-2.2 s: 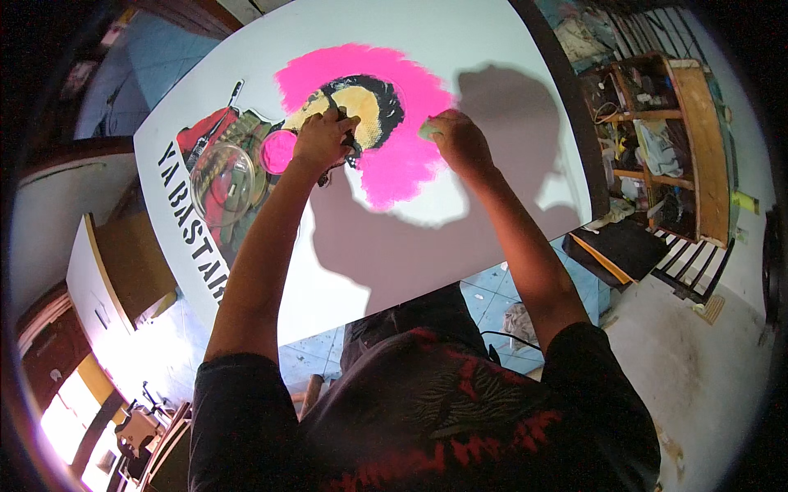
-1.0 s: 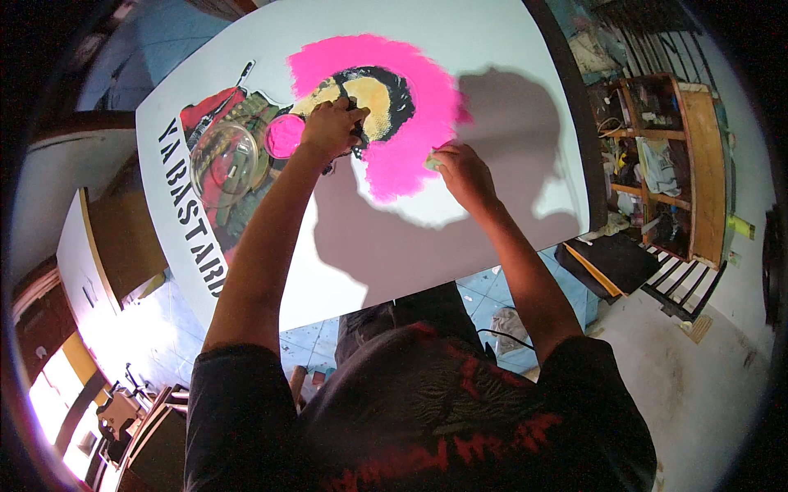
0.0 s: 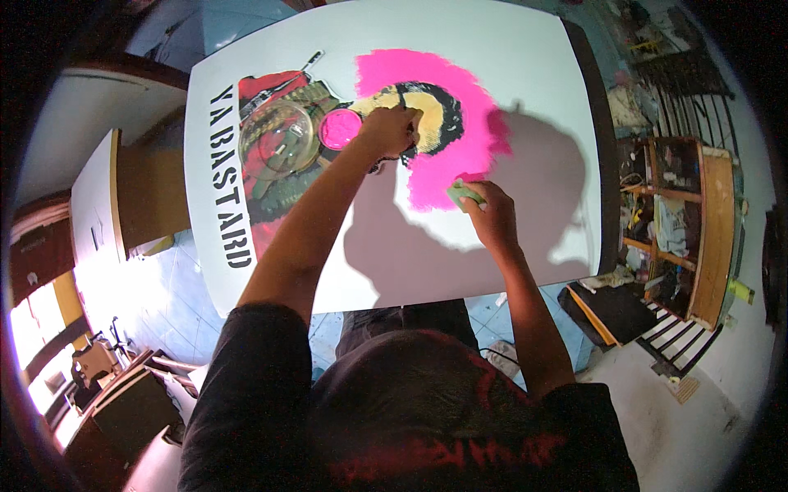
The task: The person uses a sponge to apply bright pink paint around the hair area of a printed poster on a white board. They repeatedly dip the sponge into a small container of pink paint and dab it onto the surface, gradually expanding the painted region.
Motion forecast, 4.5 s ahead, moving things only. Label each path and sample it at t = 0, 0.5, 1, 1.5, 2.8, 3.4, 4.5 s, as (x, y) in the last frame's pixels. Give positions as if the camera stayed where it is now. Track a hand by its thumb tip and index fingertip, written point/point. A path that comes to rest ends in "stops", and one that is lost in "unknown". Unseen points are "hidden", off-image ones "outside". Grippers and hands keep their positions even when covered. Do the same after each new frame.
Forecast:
green sponge with pink paint: (463, 194) (471, 148) (345, 121) (365, 110) (478, 194) (484, 212) (439, 182)
left hand: (415, 135)/(414, 121) (377, 175)/(377, 158) (318, 376)/(316, 369) (325, 391)/(323, 385) (370, 144)/(384, 118) (388, 205)/(382, 171) (367, 158)/(393, 136)
right hand: (465, 196)/(464, 182) (477, 149)/(478, 141) (349, 124)/(347, 116) (363, 106)/(370, 105) (487, 196)/(480, 196) (502, 214)/(489, 206) (444, 181)/(443, 174)

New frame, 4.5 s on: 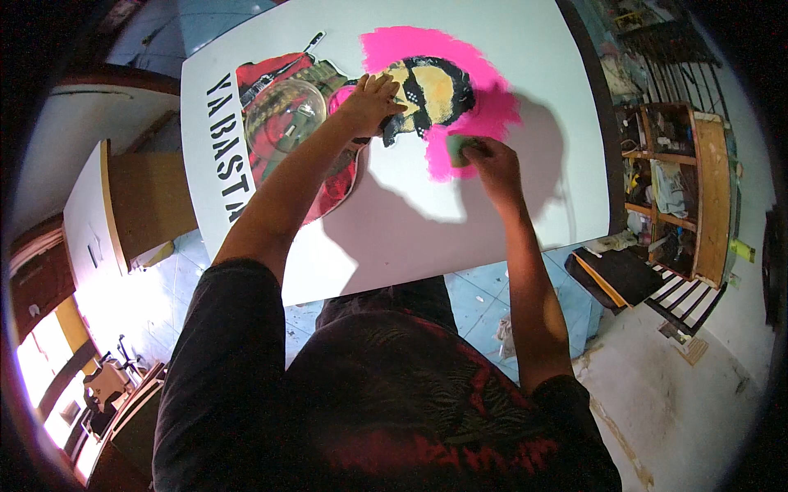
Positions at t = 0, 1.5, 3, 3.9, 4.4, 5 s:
green sponge with pink paint: (459, 150) (411, 133) (419, 161) (395, 162) (411, 152) (398, 155)
right hand: (465, 148)/(462, 142) (418, 139)/(417, 132) (423, 163)/(424, 157) (402, 163)/(401, 163) (415, 157)/(411, 148) (400, 159)/(400, 158)

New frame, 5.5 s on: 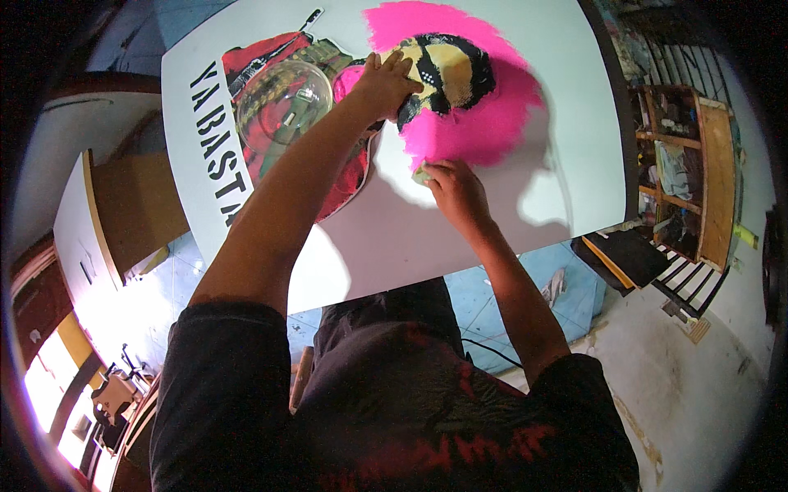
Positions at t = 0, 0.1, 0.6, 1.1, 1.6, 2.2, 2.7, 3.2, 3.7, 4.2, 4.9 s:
green sponge with pink paint: (422, 175) (425, 161) (428, 132) (456, 162) (406, 146) (436, 145) (439, 162) (401, 150) (415, 176) (409, 175) (463, 173)
right hand: (428, 178)/(426, 163) (433, 164)/(430, 152) (433, 133)/(431, 126) (461, 171)/(458, 160) (413, 155)/(410, 148) (437, 153)/(434, 143) (443, 166)/(440, 152) (408, 150)/(403, 143) (424, 181)/(420, 171) (416, 179)/(410, 170) (470, 174)/(467, 163)

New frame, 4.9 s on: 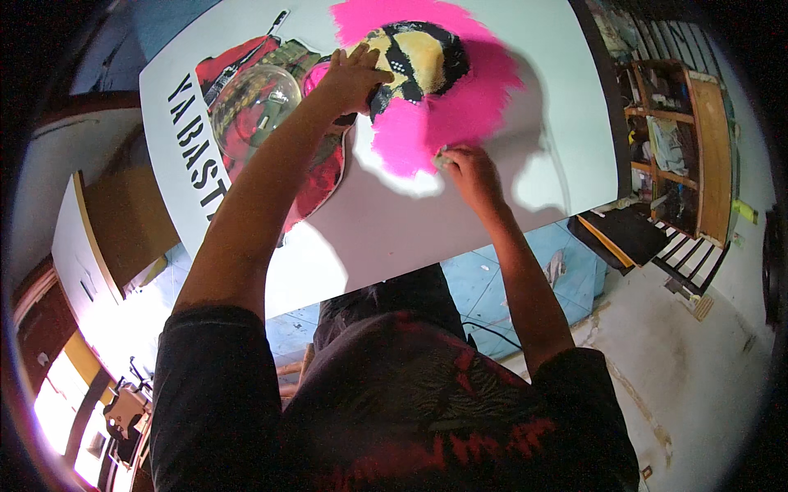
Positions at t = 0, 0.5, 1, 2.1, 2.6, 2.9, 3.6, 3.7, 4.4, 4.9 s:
green sponge with pink paint: (442, 160) (417, 106) (400, 147) (376, 130) (384, 167) (400, 166) (616, 260) (612, 271) (564, 326) (584, 298)
left hand: (361, 112)/(390, 79) (356, 113)/(390, 78) (361, 110)/(389, 78) (369, 106)/(396, 80) (369, 103)/(396, 78) (384, 96)/(396, 77) (380, 85)/(386, 80) (377, 86)/(385, 80) (338, 250)/(316, 229) (334, 132)/(293, 76)
right hand: (449, 161)/(445, 149) (421, 110)/(420, 106) (410, 153)/(404, 148) (385, 135)/(378, 130) (391, 167)/(384, 159) (408, 181)/(402, 166) (616, 269)/(614, 258) (616, 282)/(613, 272) (563, 325)/(563, 318) (586, 305)/(580, 296)

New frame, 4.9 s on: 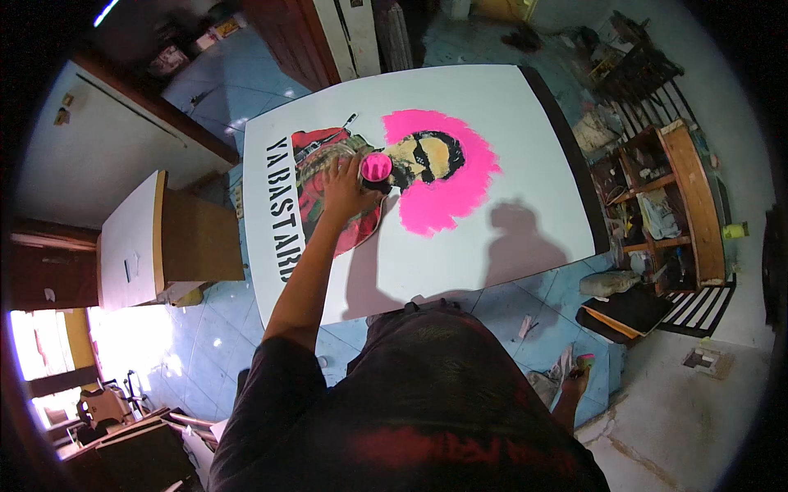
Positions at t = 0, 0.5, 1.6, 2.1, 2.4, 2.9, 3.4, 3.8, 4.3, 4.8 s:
green sponge with pink paint: (585, 362) (539, 444) (530, 450) (545, 457) (573, 418) (635, 356) (652, 342) (632, 358) (535, 234) (321, 221)
small round pink paint container: (376, 169) (381, 172) (372, 165) (412, 176) (471, 223) (396, 255) (328, 233) (320, 224) (311, 225) (311, 225)
left hand: (376, 194)/(358, 153) (380, 191)/(385, 148) (368, 184)/(376, 144) (415, 193)/(416, 150) (472, 244)/(470, 198) (407, 272)/(377, 234) (342, 241)/(308, 214) (333, 238)/(309, 204) (323, 254)/(293, 229) (319, 260)/(299, 244)
right hand: (588, 367)/(582, 361) (543, 452)/(540, 442) (527, 458)/(528, 447) (543, 457)/(542, 453) (577, 422)/(573, 416) (638, 359)/(632, 355) (644, 339)/(649, 331) (633, 365)/(632, 356) (541, 240)/(543, 232) (321, 222)/(320, 214)

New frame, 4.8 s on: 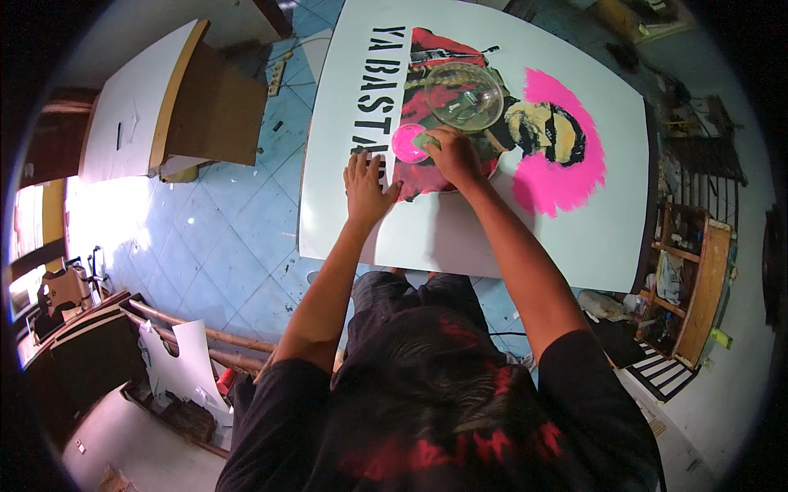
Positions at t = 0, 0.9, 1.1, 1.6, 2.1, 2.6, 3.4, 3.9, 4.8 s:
green sponge with pink paint: (425, 143) (431, 138) (444, 139) (557, 166) (551, 159) (532, 149) (519, 148) (508, 147) (512, 150)
left hand: (397, 184)/(378, 156) (361, 251)/(347, 227) (374, 239)/(362, 213) (466, 179)/(478, 159) (477, 159)/(494, 145) (488, 153)/(496, 144) stops
right hand: (425, 144)/(427, 133) (436, 134)/(433, 134) (460, 135)/(453, 135) (567, 169)/(561, 165) (556, 158)/(555, 154) (532, 151)/(533, 141) (521, 153)/(522, 143) (511, 153)/(513, 149) (515, 151)/(516, 143)

